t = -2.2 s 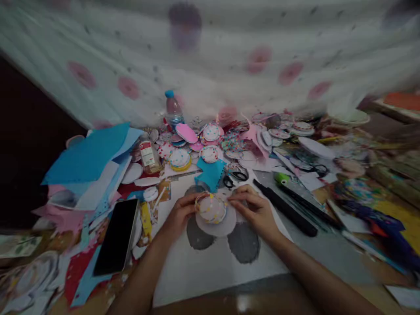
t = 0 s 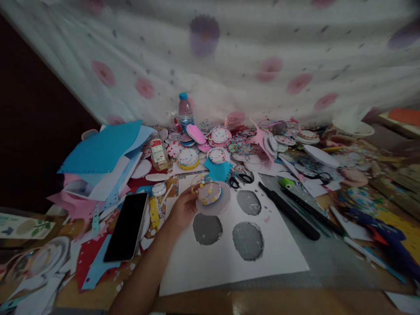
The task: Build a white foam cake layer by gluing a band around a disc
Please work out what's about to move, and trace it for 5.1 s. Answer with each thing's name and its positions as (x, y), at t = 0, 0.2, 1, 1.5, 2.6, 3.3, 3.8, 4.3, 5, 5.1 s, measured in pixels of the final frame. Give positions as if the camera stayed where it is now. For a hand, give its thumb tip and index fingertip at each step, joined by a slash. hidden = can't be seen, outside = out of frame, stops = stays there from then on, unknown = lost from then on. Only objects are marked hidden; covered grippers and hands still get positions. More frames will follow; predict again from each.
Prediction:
white foam cake with yellow and pink trim: (212, 196) (218, 200) (219, 210) (224, 207) (258, 121) (236, 119) (237, 124) stops
left hand: (199, 194)/(203, 186) (205, 199)/(208, 184) (209, 200)/(212, 186) (214, 200)/(213, 187) (258, 116)/(253, 112) (236, 113)/(230, 110) (288, 137)/(298, 133) (287, 175)/(294, 180) (278, 151)/(293, 144) (280, 150)/(294, 144)

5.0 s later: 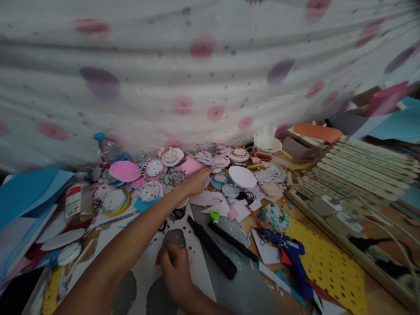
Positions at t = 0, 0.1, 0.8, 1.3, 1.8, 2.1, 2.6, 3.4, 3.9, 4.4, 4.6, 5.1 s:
blue foam cake with beaded wire loops: hidden hidden (220, 179) (211, 166) (183, 182) (149, 201) (81, 310) outside outside outside outside outside
plain white foam disc: hidden hidden hidden hidden hidden hidden (109, 309) (174, 265) (165, 251) stops
left hand: (206, 182)/(217, 174) (207, 182)/(217, 175) (218, 168)/(218, 164) (214, 147)/(210, 146) unknown
right hand: (163, 252)/(158, 267) (163, 252)/(159, 267) (164, 251)/(160, 265) (162, 252)/(160, 266) (162, 252)/(160, 267) (167, 249)/(162, 252) (118, 312)/(109, 268) (170, 252)/(174, 261) outside/(82, 299) outside outside outside

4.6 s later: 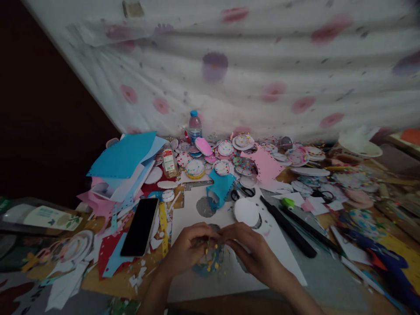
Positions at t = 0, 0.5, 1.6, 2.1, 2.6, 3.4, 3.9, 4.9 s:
blue foam cake with beaded wire loops: (209, 258) (207, 259) (211, 227) (264, 136) (270, 142) stops
plain white foam disc: (247, 212) (247, 212) (247, 212) (247, 212) (248, 211) (199, 247) (228, 245) (231, 240)
thin wire loop: (221, 255) (223, 260) hidden hidden (268, 239) (280, 252) (278, 247) (234, 243)
left hand: (214, 244)/(222, 240) (209, 244)/(225, 241) (210, 214)/(223, 211) (266, 129)/(274, 118) (247, 200)/(241, 196) (197, 263)/(194, 250) (216, 262)/(225, 260) (228, 228)/(230, 220)
right hand: (229, 241)/(221, 244) (236, 237)/(227, 242) (284, 259)/(276, 264) unknown

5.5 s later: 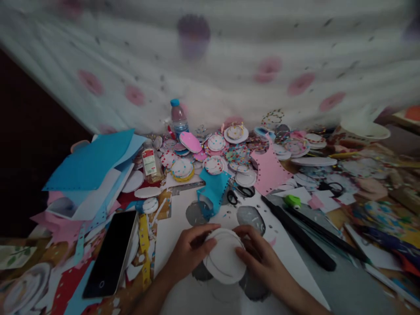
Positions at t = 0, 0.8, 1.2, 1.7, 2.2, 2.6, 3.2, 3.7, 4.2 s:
plain white foam disc: (224, 255) (227, 244) (223, 252) (223, 253) (225, 252) (214, 262) (214, 260) (217, 253) (237, 261)
thin wire loop: (225, 254) (227, 242) (227, 251) (228, 251) (231, 250) (219, 263) (218, 260) (222, 258) (244, 272)
blue foam scrap with punched edge: (214, 190) (214, 190) (216, 190) (198, 175) (246, 221) (257, 235) stops
pink foam scrap with punched edge: (270, 170) (270, 170) (270, 170) (270, 170) (270, 170) (270, 170) (270, 170) (279, 144) (217, 182)
white foam cake with red dots: (215, 165) (215, 165) (216, 164) (200, 152) (229, 186) (215, 161) (213, 164) stops
left hand: (216, 240)/(220, 228) (207, 244)/(215, 234) (221, 174)/(220, 164) (210, 156)/(204, 155) (235, 198)/(225, 196) (218, 166)/(214, 163) (244, 147)/(238, 148) (265, 138)/(266, 139) (209, 185)/(203, 185)
right hand: (237, 246)/(232, 237) (239, 239)/(233, 239) (237, 245)/(230, 246) (243, 247)/(232, 243) (246, 249)/(233, 247) (232, 265)/(229, 259) (233, 261)/(227, 257) (241, 254)/(231, 247) (265, 265)/(251, 254)

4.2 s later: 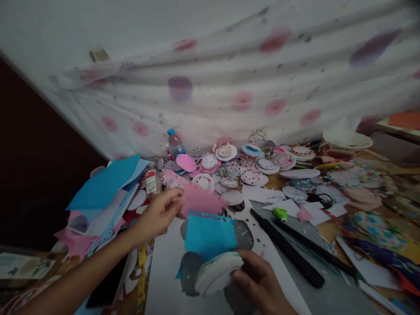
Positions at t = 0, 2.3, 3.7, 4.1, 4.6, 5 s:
plain white foam disc: (219, 273) (218, 255) (209, 235) (215, 241) (209, 240) (199, 234)
thin wire loop: (217, 279) (226, 278) (220, 245) (231, 256) (228, 267) (260, 251)
blue foam scrap with punched edge: (209, 236) (120, 174) (123, 168) stops
pink foam scrap with punched edge: (196, 198) hidden (130, 167) stops
left hand: (188, 200)/(185, 201) (127, 186)/(122, 176) (206, 234)/(204, 216) (213, 244)/(212, 223) (208, 235)/(208, 228) (201, 231)/(197, 228)
right hand: (235, 272)/(226, 264) (225, 253)/(223, 252) (220, 235)/(222, 238) (233, 233)/(234, 235) (232, 234)/(233, 235) (239, 226)/(239, 227)

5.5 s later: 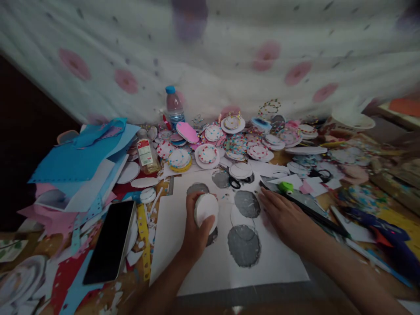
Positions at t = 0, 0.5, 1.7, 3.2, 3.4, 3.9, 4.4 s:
long black utility knife: (270, 192) (286, 211) (235, 225) stops
left hand: (211, 215)/(204, 196) (216, 226)/(210, 199) (235, 238)/(217, 198) (238, 238)/(222, 200) (239, 245)/(223, 201) (239, 250)/(223, 201) (241, 252)/(225, 202)
right hand: (275, 210)/(257, 195) (294, 221)/(289, 207) (242, 231)/(239, 216) (241, 234)/(239, 218) (243, 232)/(239, 218) stops

